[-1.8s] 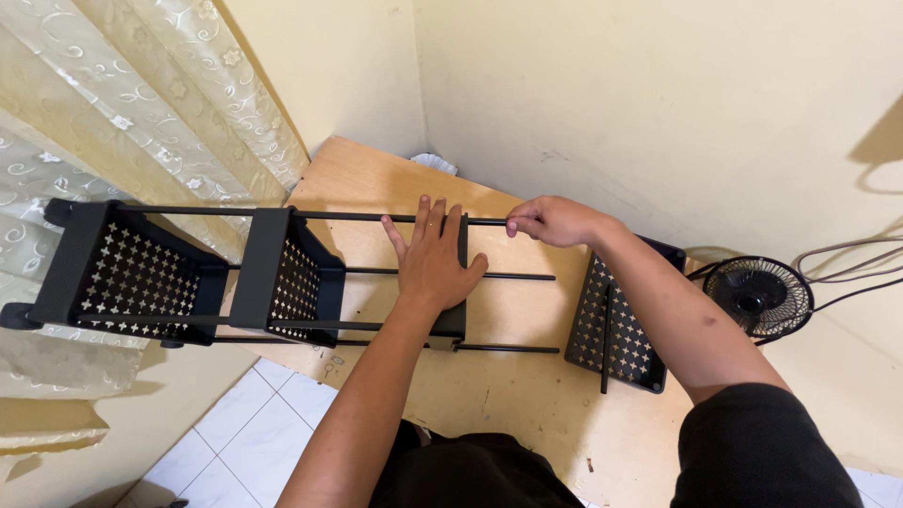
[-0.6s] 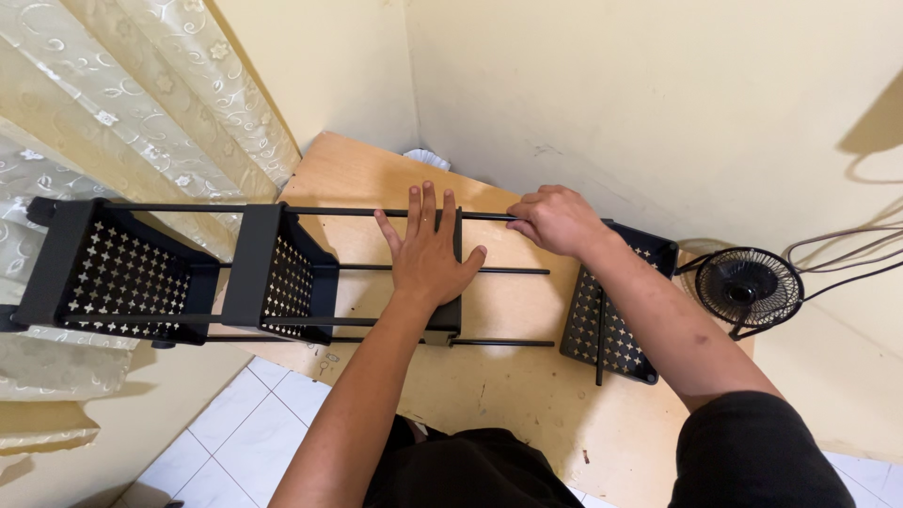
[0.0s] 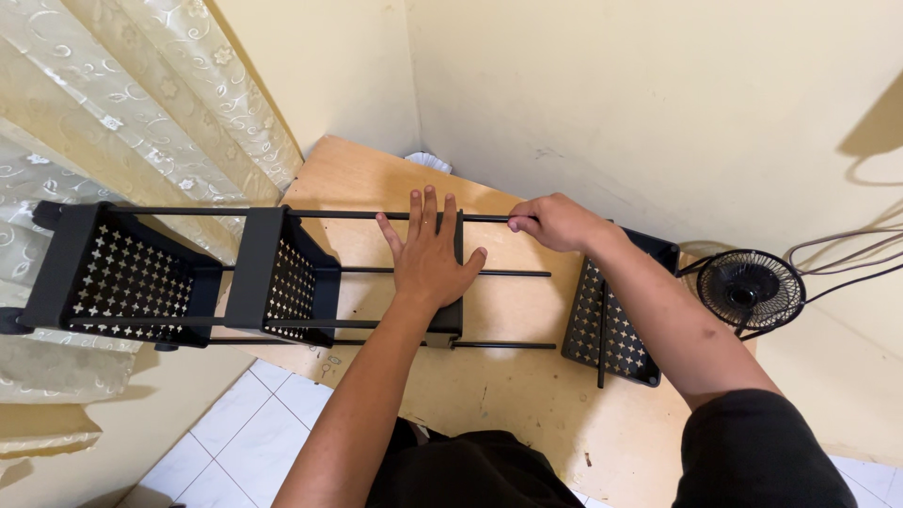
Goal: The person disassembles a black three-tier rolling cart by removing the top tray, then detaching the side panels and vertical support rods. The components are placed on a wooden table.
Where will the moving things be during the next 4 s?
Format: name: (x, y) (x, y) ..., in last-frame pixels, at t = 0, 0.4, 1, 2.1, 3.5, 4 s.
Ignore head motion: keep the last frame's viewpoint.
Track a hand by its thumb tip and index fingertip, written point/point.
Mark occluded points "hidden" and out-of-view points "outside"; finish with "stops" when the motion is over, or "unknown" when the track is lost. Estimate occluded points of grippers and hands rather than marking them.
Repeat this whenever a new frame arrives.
right hand: (511, 223)/(512, 225) (512, 228)/(513, 226) (513, 226)/(513, 222) (518, 224)/(514, 213) (525, 228)/(527, 211) (528, 226)/(524, 214)

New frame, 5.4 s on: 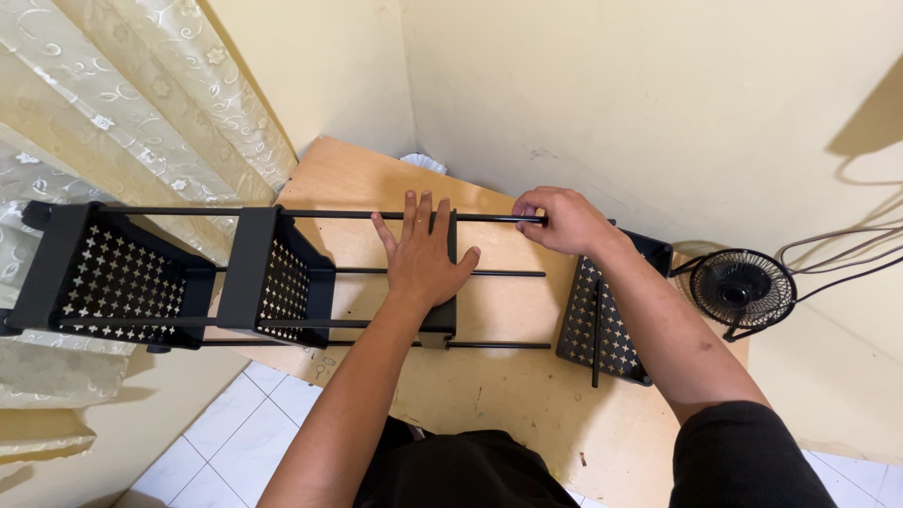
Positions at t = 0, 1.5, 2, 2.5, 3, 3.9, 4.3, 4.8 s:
black support rod: (536, 220) (535, 218) (555, 235) (593, 319) (590, 328) (572, 324) stops
left hand: (476, 253)/(440, 200) (475, 252)/(440, 198) (474, 252)/(440, 198) (472, 254)/(439, 202) (473, 255)/(440, 202) (403, 242)/(384, 218) (186, 348)/(179, 335) (217, 359)/(241, 325)
right hand: (523, 226)/(521, 216) (531, 225)/(521, 213) (565, 259)/(565, 242) (587, 312)/(599, 306) (583, 324)/(594, 315) (429, 356)/(442, 317) (428, 352)/(435, 319) (429, 341)/(426, 342)

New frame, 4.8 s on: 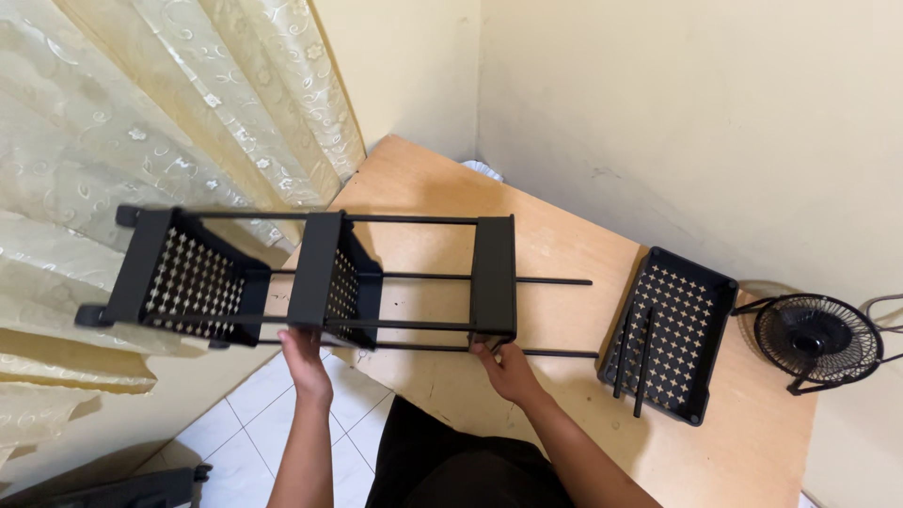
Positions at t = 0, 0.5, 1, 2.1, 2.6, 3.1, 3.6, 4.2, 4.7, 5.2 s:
black three-tier rolling cart: (329, 279) (329, 300) (341, 296) (361, 279) (360, 279) (361, 283) (361, 281) (353, 284) (347, 287) (334, 296)
left hand: (277, 335)/(299, 305) (298, 349)/(308, 320) (341, 312)/(313, 289) (372, 292)/(336, 267) (372, 289)/(340, 265) (365, 399)/(352, 390) (389, 367)/(355, 349) (367, 360)/(343, 344) (347, 339)/(321, 317) (310, 300)/(295, 283)
right hand: (475, 344)/(471, 345) (494, 317)/(497, 307) (492, 269)/(500, 264) (486, 269)/(492, 241) (489, 283)/(492, 252) (542, 359)/(546, 349) (504, 368)/(527, 330) (508, 360)/(527, 314) (514, 350)/(535, 303) (514, 335)/(531, 280)

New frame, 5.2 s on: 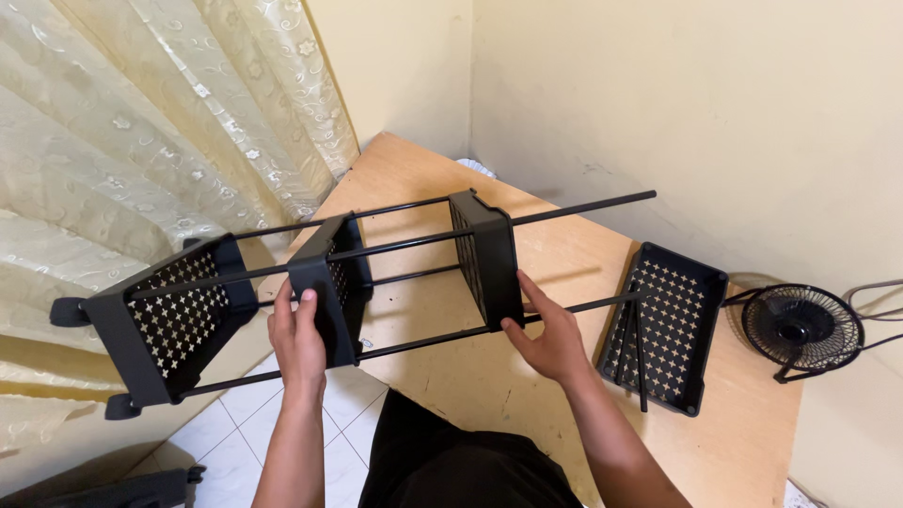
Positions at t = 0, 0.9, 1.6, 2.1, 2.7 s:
black three-tier rolling cart: (330, 289) (333, 267) (331, 247) (340, 250) (340, 250)
black support rod: (581, 306) (598, 279) (595, 300) stops
left hand: (307, 292)/(291, 278) (359, 243)/(295, 221) (419, 226)/(403, 194) (513, 248)/(494, 203) (508, 246)/(500, 200)
right hand: (505, 323)/(521, 269) (528, 289)/(540, 244) (530, 293)/(542, 279) (555, 293)/(568, 292) (560, 292)/(554, 298)

